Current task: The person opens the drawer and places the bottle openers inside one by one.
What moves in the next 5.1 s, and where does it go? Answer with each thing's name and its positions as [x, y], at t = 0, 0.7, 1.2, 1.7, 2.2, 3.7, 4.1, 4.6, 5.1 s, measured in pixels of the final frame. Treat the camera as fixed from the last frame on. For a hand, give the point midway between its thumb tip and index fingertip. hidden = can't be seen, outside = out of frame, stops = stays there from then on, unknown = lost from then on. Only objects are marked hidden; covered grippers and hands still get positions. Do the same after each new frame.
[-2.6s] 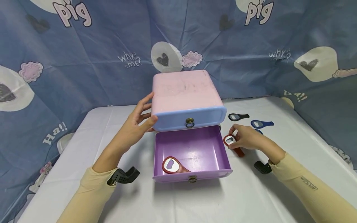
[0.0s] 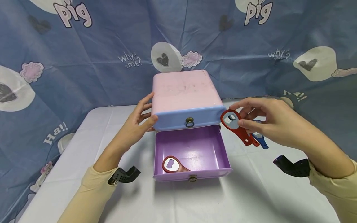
red bottle opener: [235, 125] [213, 132] [205, 138] [196, 145] [191, 153] [189, 161] stops
right hand: [230, 118] [206, 126] [197, 132] [187, 140] [182, 147] [186, 140] [210, 121] [237, 107] [249, 116]

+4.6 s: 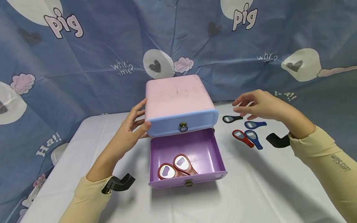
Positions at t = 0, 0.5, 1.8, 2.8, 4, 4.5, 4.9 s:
blue bottle opener: [255, 125] [255, 125] [256, 126] [262, 125] [245, 111] [236, 115] [230, 121]
right hand: [230, 110] [242, 118] [248, 125] [258, 120] [242, 105] [235, 109] [228, 115]

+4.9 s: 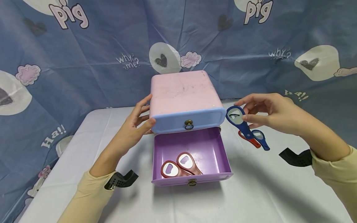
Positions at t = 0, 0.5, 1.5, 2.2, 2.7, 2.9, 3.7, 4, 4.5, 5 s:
blue bottle opener: [239, 120] [239, 124] [222, 135] [210, 147] [207, 152] [207, 153] [203, 159] stops
right hand: [236, 114] [237, 117] [217, 128] [204, 138] [199, 144] [199, 147] [201, 148] [204, 167] [193, 209] [192, 201]

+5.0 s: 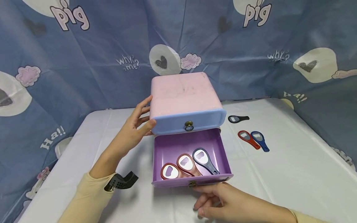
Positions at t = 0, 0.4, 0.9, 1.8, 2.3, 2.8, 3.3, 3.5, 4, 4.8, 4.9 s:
purple plastic drawer with ring pull: [191, 160] [192, 160] [191, 160] [191, 155] [190, 149] [189, 143] [188, 141] stops
right hand: [192, 202] [191, 201] [189, 195] [188, 183] [187, 169] [186, 154] [186, 148] [186, 147] [186, 148] [191, 155] [191, 156]

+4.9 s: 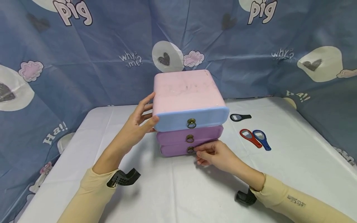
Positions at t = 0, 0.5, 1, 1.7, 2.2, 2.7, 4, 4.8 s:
purple plastic drawer with ring pull: [189, 149] [189, 149] [189, 149] [189, 149] [189, 150] [190, 156] [193, 169] [193, 169]
right hand: [193, 153] [192, 155] [190, 155] [185, 158] [186, 159] [188, 171] [192, 201] [221, 188]

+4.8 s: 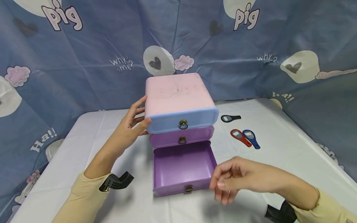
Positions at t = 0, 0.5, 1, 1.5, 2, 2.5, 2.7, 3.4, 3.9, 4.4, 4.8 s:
right hand: [213, 186] [235, 129] [236, 128] [234, 134] [233, 138] [229, 141] [229, 141] [228, 139] [231, 139] [232, 134] [230, 132]

